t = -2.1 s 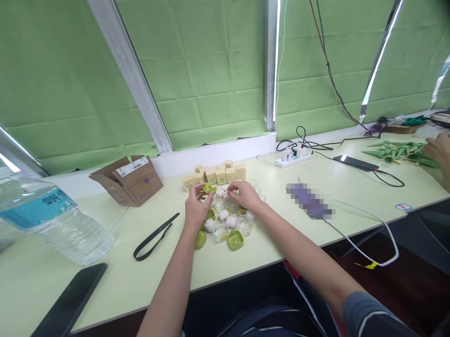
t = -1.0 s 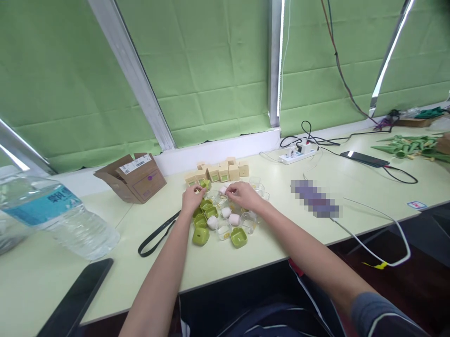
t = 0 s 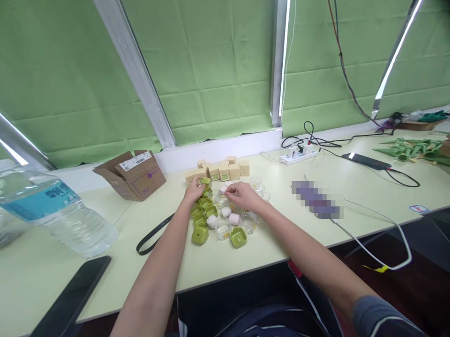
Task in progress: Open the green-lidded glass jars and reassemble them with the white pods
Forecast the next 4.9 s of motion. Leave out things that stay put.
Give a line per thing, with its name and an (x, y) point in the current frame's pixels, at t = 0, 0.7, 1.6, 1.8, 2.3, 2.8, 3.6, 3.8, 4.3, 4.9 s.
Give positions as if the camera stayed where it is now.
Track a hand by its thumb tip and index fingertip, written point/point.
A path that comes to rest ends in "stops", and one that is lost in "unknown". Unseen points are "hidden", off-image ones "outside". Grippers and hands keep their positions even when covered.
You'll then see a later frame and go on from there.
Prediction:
green square jar lid: (204, 182) (201, 182) (218, 183) (222, 192) (220, 192) (222, 193) (222, 192) (222, 192) (216, 190) (214, 189)
small clear glass jar: hidden hidden (226, 185) (226, 192) (224, 193) (227, 194) (227, 192) (227, 193) (227, 190) (231, 185)
right hand: (227, 194)/(226, 198) (228, 194)/(226, 198) (223, 197)/(224, 175) (222, 202)/(219, 184) (220, 204)/(216, 184) (221, 203)/(218, 183) (221, 203)/(218, 185) (221, 203)/(219, 185) (222, 200)/(220, 184) (226, 188)/(228, 179)

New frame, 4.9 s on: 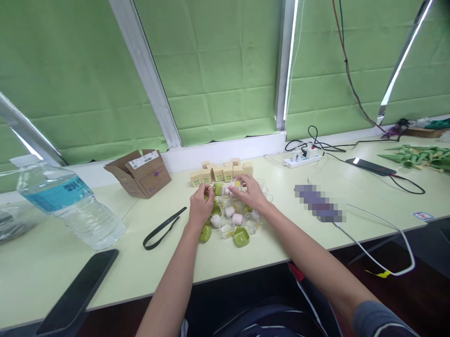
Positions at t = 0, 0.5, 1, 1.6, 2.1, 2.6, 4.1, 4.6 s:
green square jar lid: (219, 189) (219, 190) (218, 190) (218, 191) (220, 192) (219, 190) (221, 195) (221, 198)
white pod: hidden hidden (233, 188) (232, 193) (232, 193) (231, 193) (229, 195) (229, 199)
left hand: (213, 189)/(212, 191) (213, 190)/(213, 192) (212, 190)/(212, 193) (213, 190)/(213, 194) (214, 190)/(213, 194) (212, 189)/(213, 191) (226, 197)/(226, 187) (225, 198)/(229, 193)
right hand: (230, 189)/(233, 179) (234, 184)/(232, 179) (236, 183)/(235, 181) (265, 212)/(268, 212) (267, 222)/(266, 213) (235, 196)/(235, 190) (226, 202)/(228, 193) (228, 204)/(230, 199)

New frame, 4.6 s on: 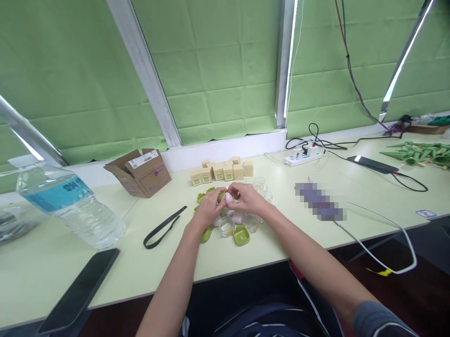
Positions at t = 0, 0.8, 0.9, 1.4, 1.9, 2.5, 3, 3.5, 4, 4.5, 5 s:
green square jar lid: (221, 197) hidden hidden hidden hidden (221, 192) (207, 187) (205, 184) (207, 186) (210, 187) (219, 189)
white pod: (229, 198) (229, 198) (228, 197) (227, 194) (227, 197) (230, 188) (244, 176) (227, 182) hidden hidden hidden
left hand: (225, 197)/(229, 192) (225, 197)/(228, 194) (225, 195)/(227, 192) (224, 193)/(225, 188) (223, 193)/(226, 191) (228, 198)/(224, 187) (215, 188)/(208, 180) (211, 185)/(204, 179) (214, 186)/(208, 180) (216, 190)/(212, 182) (224, 196)/(216, 182)
right hand: (228, 203)/(230, 198) (230, 204)/(229, 198) (229, 203)/(229, 196) (225, 200)/(220, 188) (225, 200)/(222, 193) (231, 192)/(229, 185) (243, 178)/(240, 171) (226, 186)/(224, 181) (221, 186)/(217, 183) (224, 186)/(216, 184) (225, 191)/(223, 192)

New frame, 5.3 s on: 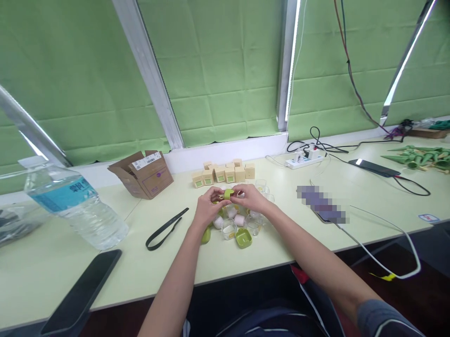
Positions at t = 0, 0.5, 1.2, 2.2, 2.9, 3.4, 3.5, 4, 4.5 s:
green square jar lid: (228, 194) (232, 191) (228, 192) (231, 192) (231, 193) (229, 195) (230, 197) (228, 195) (209, 185)
left hand: (230, 202)/(223, 195) (226, 196)/(226, 189) (225, 195)/(226, 192) (225, 196)/(225, 193) (226, 196)/(228, 193) (234, 206)/(231, 187) (233, 205)/(233, 189) (230, 202)/(229, 187) (214, 190)/(205, 180)
right hand: (230, 198)/(230, 201) (230, 193)/(233, 195) (230, 195)/(229, 192) (230, 197)/(228, 193) (230, 195)/(231, 196) (232, 198)/(231, 198) (231, 199)/(231, 200) (232, 196)/(232, 196) (240, 192)/(238, 192)

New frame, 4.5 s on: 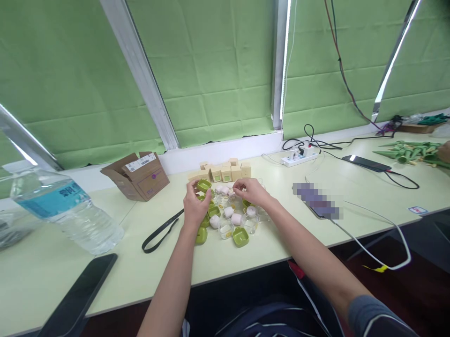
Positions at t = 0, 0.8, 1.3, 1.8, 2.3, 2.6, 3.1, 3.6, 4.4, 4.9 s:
green square jar lid: (204, 185) (191, 187) (186, 195) (192, 202) stops
left hand: (210, 190)/(201, 181) (197, 188)/(188, 182) (191, 195)/(182, 191) (196, 202)/(188, 197) (208, 194)/(211, 193) (218, 199)/(222, 200) (215, 196)/(218, 197) (216, 222)/(218, 217) (220, 212)/(219, 210) (215, 209)/(215, 214)
right hand: (236, 191)/(234, 192) (236, 200)/(237, 204) (234, 197)/(240, 203) (234, 197)/(241, 203) (233, 198)/(240, 204) (231, 198)/(239, 205) (232, 197)/(237, 204) (231, 212)/(227, 215) (239, 210)/(237, 208) (238, 201)/(239, 201)

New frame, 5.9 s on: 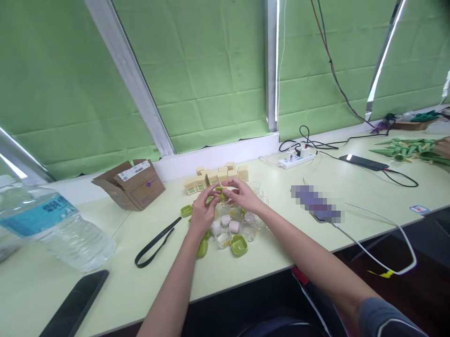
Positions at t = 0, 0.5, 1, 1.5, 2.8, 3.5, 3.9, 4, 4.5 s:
green square jar lid: (219, 192) (214, 196) (218, 199) (221, 200) (227, 198) (212, 198) (212, 200) (216, 201) (216, 199)
white pod: (234, 226) (234, 226) (234, 226) (234, 226) (234, 226) (232, 226) (227, 193) (226, 191) (225, 197)
left hand: (218, 198)/(217, 184) (221, 202)/(213, 190) (222, 206)/(221, 192) (225, 207)/(224, 193) (219, 200)/(216, 201) (215, 201)/(212, 190) (217, 202)/(215, 190) (220, 204)/(217, 191) (222, 204)/(219, 193)
right hand: (222, 191)/(224, 188) (225, 189)/(225, 185) (223, 201)/(221, 200) (224, 200)/(224, 201) (226, 196)/(229, 204) (233, 229)/(233, 222) (228, 199)/(225, 191) (227, 196)/(225, 188) (226, 203)/(221, 194)

